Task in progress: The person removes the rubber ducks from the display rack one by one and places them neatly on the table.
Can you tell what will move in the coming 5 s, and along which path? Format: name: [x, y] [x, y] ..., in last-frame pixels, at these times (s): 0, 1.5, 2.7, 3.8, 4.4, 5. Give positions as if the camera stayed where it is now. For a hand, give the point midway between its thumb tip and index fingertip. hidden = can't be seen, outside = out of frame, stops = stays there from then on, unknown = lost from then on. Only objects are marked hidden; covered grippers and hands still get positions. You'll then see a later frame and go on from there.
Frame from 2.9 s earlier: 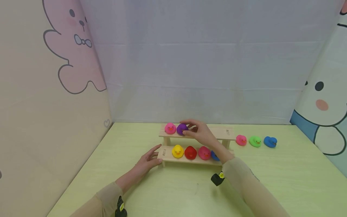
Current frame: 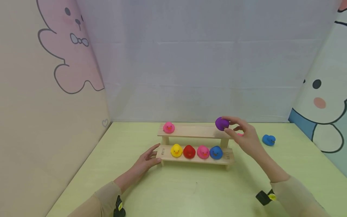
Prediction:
purple rubber duck: [222, 124] [248, 134] [248, 146] [247, 155] stops
right hand: [224, 123] [249, 134] [249, 146] [249, 154] [247, 157] [246, 155]

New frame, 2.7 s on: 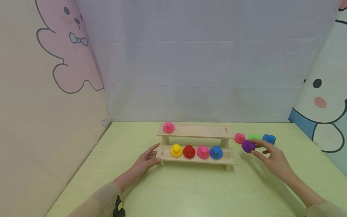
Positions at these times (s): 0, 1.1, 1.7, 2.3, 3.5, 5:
purple rubber duck: [248, 146] [248, 155] stops
right hand: [250, 146] [249, 154] [247, 156] [246, 155] [246, 154] [222, 126]

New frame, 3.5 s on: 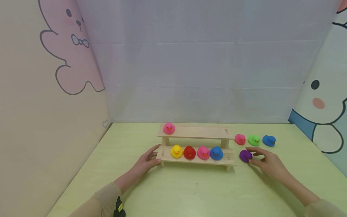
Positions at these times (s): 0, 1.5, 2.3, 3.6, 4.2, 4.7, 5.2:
right hand: [246, 155] [222, 127] [186, 123] [167, 126] stops

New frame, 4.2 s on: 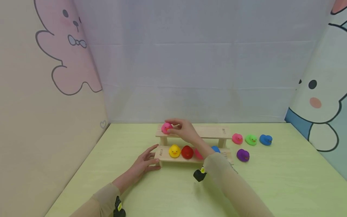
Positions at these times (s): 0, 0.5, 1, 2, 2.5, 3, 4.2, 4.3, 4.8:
pink rubber duck: [167, 128] [167, 128] [167, 128] [180, 131] [201, 132] [224, 133] [258, 147] [259, 149] [259, 157]
right hand: [165, 126] [165, 126] [165, 126] [179, 130] [202, 131] [226, 132] [260, 147] [260, 149] [260, 157]

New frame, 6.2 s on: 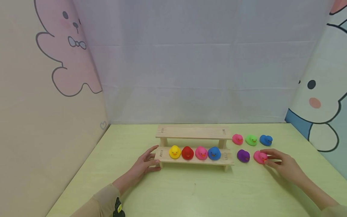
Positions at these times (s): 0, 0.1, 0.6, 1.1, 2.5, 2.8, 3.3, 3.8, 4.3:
right hand: [261, 157] [261, 157] [261, 157] [261, 157] [235, 138] [226, 142] [216, 150] [212, 153] [212, 153]

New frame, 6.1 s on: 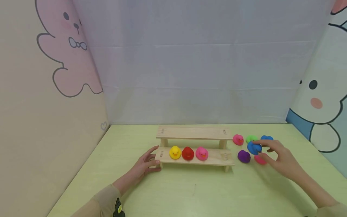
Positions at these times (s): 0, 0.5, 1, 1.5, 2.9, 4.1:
blue rubber duck: [254, 148] [268, 148] [275, 150] [277, 156] stops
right hand: [255, 149] [269, 150] [276, 151] [277, 156] [279, 156] [271, 145]

